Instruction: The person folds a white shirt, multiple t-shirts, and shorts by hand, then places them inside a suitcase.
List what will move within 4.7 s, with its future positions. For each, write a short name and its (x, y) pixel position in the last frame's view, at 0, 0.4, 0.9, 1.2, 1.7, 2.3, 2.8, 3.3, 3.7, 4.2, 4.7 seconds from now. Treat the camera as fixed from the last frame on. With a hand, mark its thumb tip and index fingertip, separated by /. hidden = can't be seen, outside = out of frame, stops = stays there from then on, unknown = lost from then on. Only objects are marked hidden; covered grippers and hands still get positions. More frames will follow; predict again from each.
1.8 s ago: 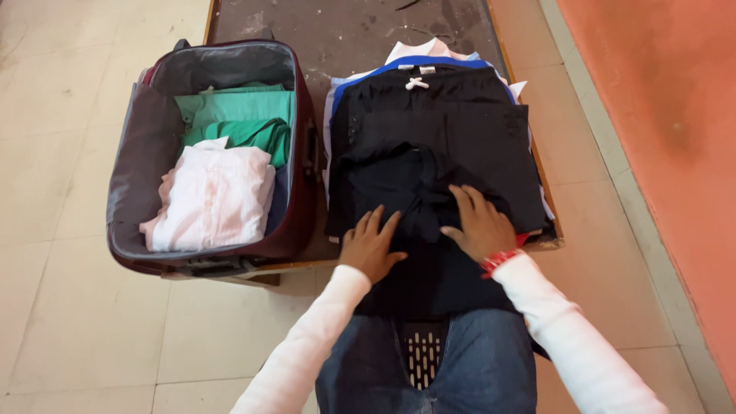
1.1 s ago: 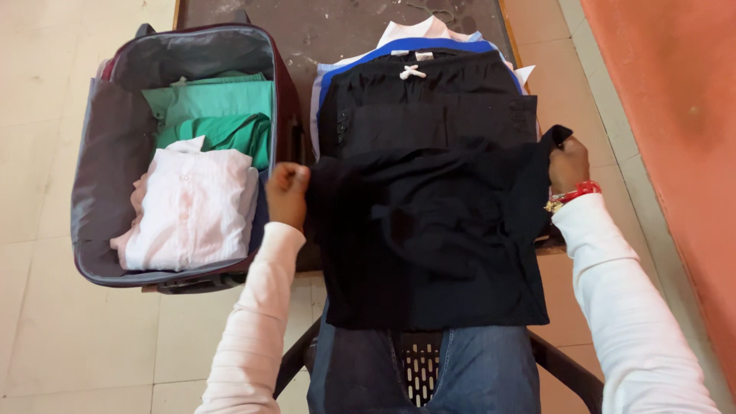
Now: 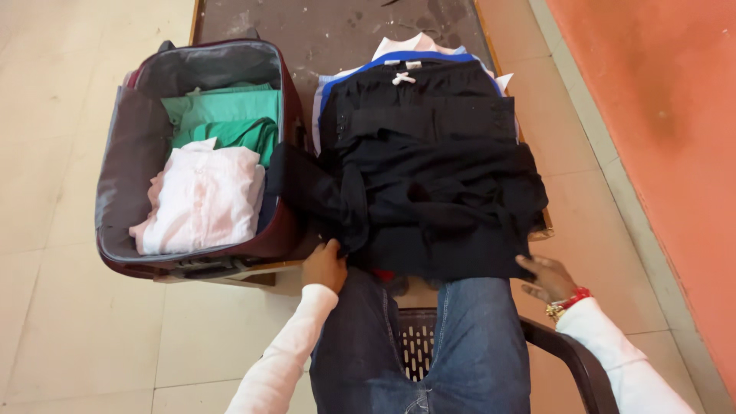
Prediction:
black t-shirt with gold neck label: (431, 209) (433, 242) (437, 122) outside (435, 185) (429, 187) (428, 187) (421, 174) (423, 171) (427, 173) (434, 170)
left hand: (343, 253)/(338, 243) (286, 280)/(278, 261) (237, 27)/(239, 24) (252, 40)/(249, 38) (334, 262)/(331, 261) (333, 212)/(320, 213) (324, 193)/(316, 195) (321, 190)/(306, 186) (324, 162)/(298, 158) (324, 171)/(323, 172) (423, 163)/(419, 145)
right hand: (522, 255)/(520, 255) (665, 242)/(634, 240) outside (694, 10)/(687, 13) (567, 239)/(569, 244) (561, 185)/(545, 201) (568, 170)/(579, 161) (476, 186)/(475, 170) (491, 188)/(501, 157) (498, 188)/(505, 163) (495, 188)/(506, 155)

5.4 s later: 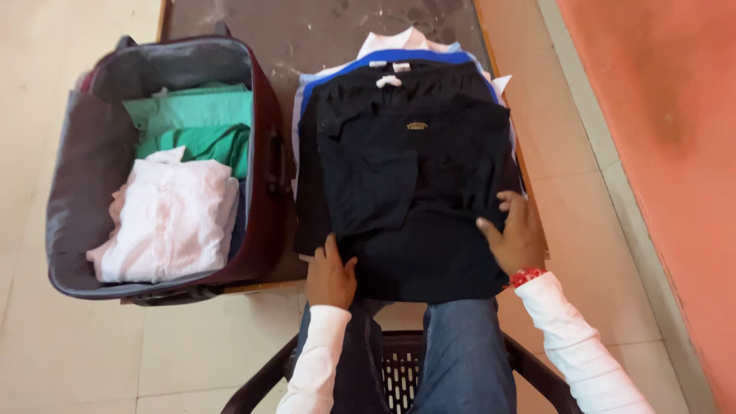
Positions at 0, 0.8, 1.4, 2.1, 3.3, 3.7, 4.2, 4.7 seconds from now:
black t-shirt with gold neck label: (420, 201) (422, 212) (417, 209) (413, 194) (412, 202) (407, 200) (399, 205) (394, 207)
left hand: (356, 257)/(330, 232) (349, 284)/(333, 277) (382, 283)/(365, 276) (388, 128)/(386, 122) (404, 231)/(393, 195) (357, 173)/(363, 159) (297, 183)/(318, 167) (307, 192)/(324, 176)
right hand: (480, 220)/(502, 197) (505, 257)/(522, 257) (467, 263)/(475, 244) (433, 128)/(442, 126) (430, 186)/(435, 185) (443, 173)/(443, 176) (384, 200)/(392, 173) (377, 197)/(389, 160)

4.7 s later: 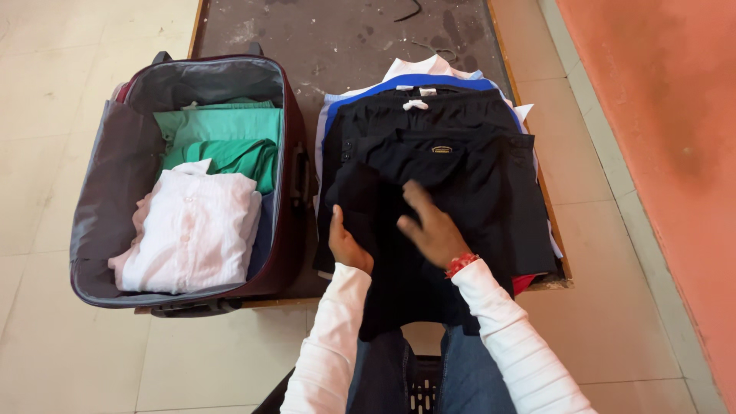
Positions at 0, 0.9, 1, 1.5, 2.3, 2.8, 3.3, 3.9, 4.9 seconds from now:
black t-shirt with gold neck label: (420, 228) (439, 223) (437, 224) (436, 230) (432, 227) (428, 219) (426, 218) (429, 217) (425, 243)
left hand: (333, 208)/(350, 193) (418, 265)/(388, 230) (402, 300)/(372, 261) (394, 307)/(364, 273) (360, 208)/(357, 196) (398, 228)/(387, 195) (376, 206)/(356, 200) (369, 207)/(342, 203) (371, 258)/(343, 241)
right hand: (404, 217)/(417, 181) (473, 266)/(479, 242) (470, 277)/(483, 244) (496, 308)/(504, 295) (501, 197)/(507, 173) (450, 221)/(464, 186) (469, 196)/(485, 179) (475, 195)/(499, 191) (482, 246)/(492, 234)

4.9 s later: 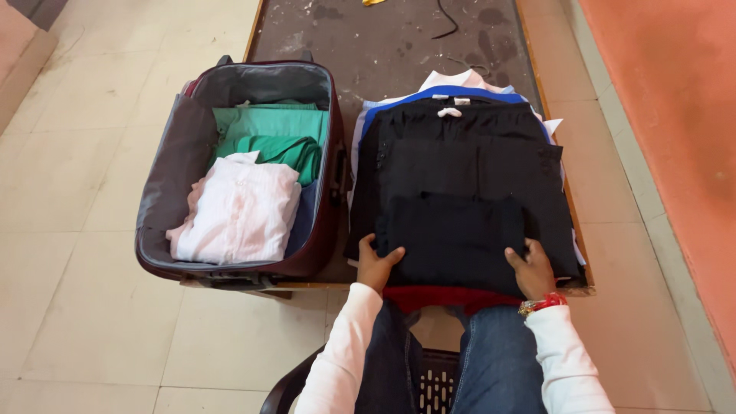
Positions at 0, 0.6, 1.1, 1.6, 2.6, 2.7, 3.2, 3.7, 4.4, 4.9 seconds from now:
black t-shirt with gold neck label: (452, 241) (451, 241) (452, 240) (452, 240) (329, 175) (286, 117) (262, 103) (265, 117) stops
left hand: (401, 250)/(375, 234) (404, 257)/(384, 243) (401, 257)/(388, 244) (400, 256)/(388, 244) (228, 180)/(231, 163) (190, 123)/(196, 113) (254, 132)/(239, 112) (319, 131)/(304, 113) (394, 275)/(413, 246) (391, 243)/(373, 220)
right hand: (506, 249)/(516, 239) (501, 246)/(512, 242) (502, 245)/(511, 243) (503, 245)/(509, 244) (403, 162)/(400, 140) (348, 96)/(346, 83) (343, 180)/(348, 165) (352, 217)/(348, 196) (505, 276)/(498, 236) (527, 258)/(540, 232)

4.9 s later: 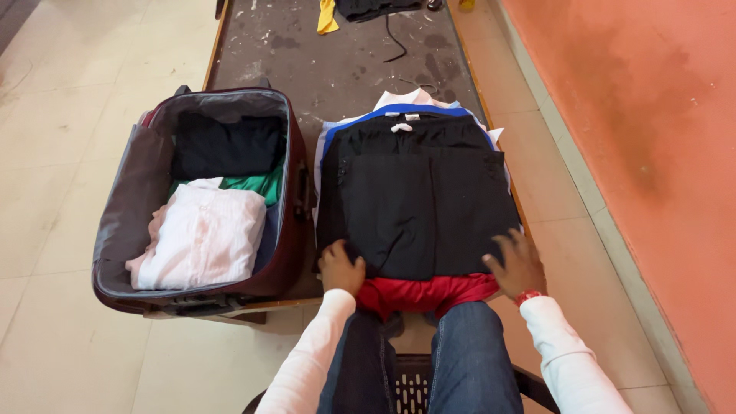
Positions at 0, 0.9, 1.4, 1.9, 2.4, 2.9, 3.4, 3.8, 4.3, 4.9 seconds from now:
black shorts with white drawstring: (419, 201) (432, 233) (431, 230) (429, 224) (426, 223) (423, 226) (423, 227) (427, 230) stops
left hand: (363, 257)/(345, 237) (309, 286)/(294, 289) (366, 238)/(351, 221) (369, 199)/(352, 194) (376, 212)/(360, 185) (431, 228)/(418, 198) (449, 248)/(440, 215) (515, 309)/(517, 271) (475, 195)/(449, 183) (429, 197)/(423, 198)
right hand: (491, 262)/(500, 237) (570, 264)/(572, 261) (529, 241)/(545, 227) (423, 208)/(434, 198) (411, 198)/(419, 173) (491, 194)/(516, 177) (513, 210)/(522, 208) (560, 227)/(560, 232) (556, 236)/(556, 226) (536, 222)/(543, 216)

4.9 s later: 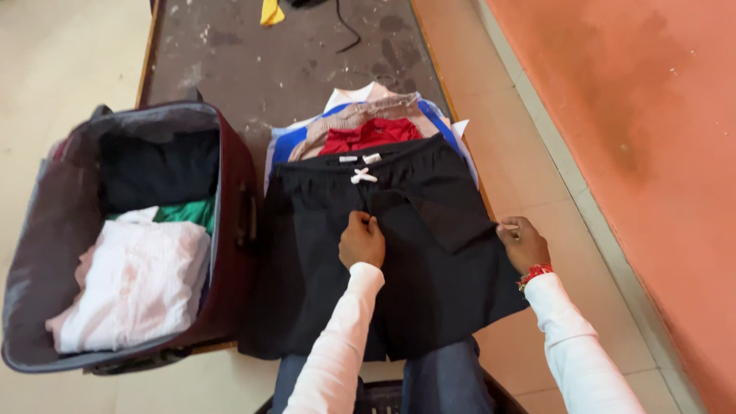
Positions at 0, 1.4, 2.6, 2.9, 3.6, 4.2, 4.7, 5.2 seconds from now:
black shorts with white drawstring: (379, 253) (372, 257) (310, 246) (294, 264) (318, 259) (297, 291) outside (366, 240)
left hand: (374, 218)/(368, 219) (461, 344)/(454, 301) (288, 175)/(290, 163) (265, 244)/(263, 223) (277, 319)/(251, 312) (229, 361)/(211, 354) (38, 370)/(45, 339) (309, 350)/(292, 342)
right hand: (498, 229)/(507, 221) (513, 288)/(518, 285) (274, 385)/(259, 346) (284, 408)/(272, 374) (362, 326)/(360, 308) (367, 342)/(370, 319) (434, 257)/(402, 244) (477, 302)/(482, 287)

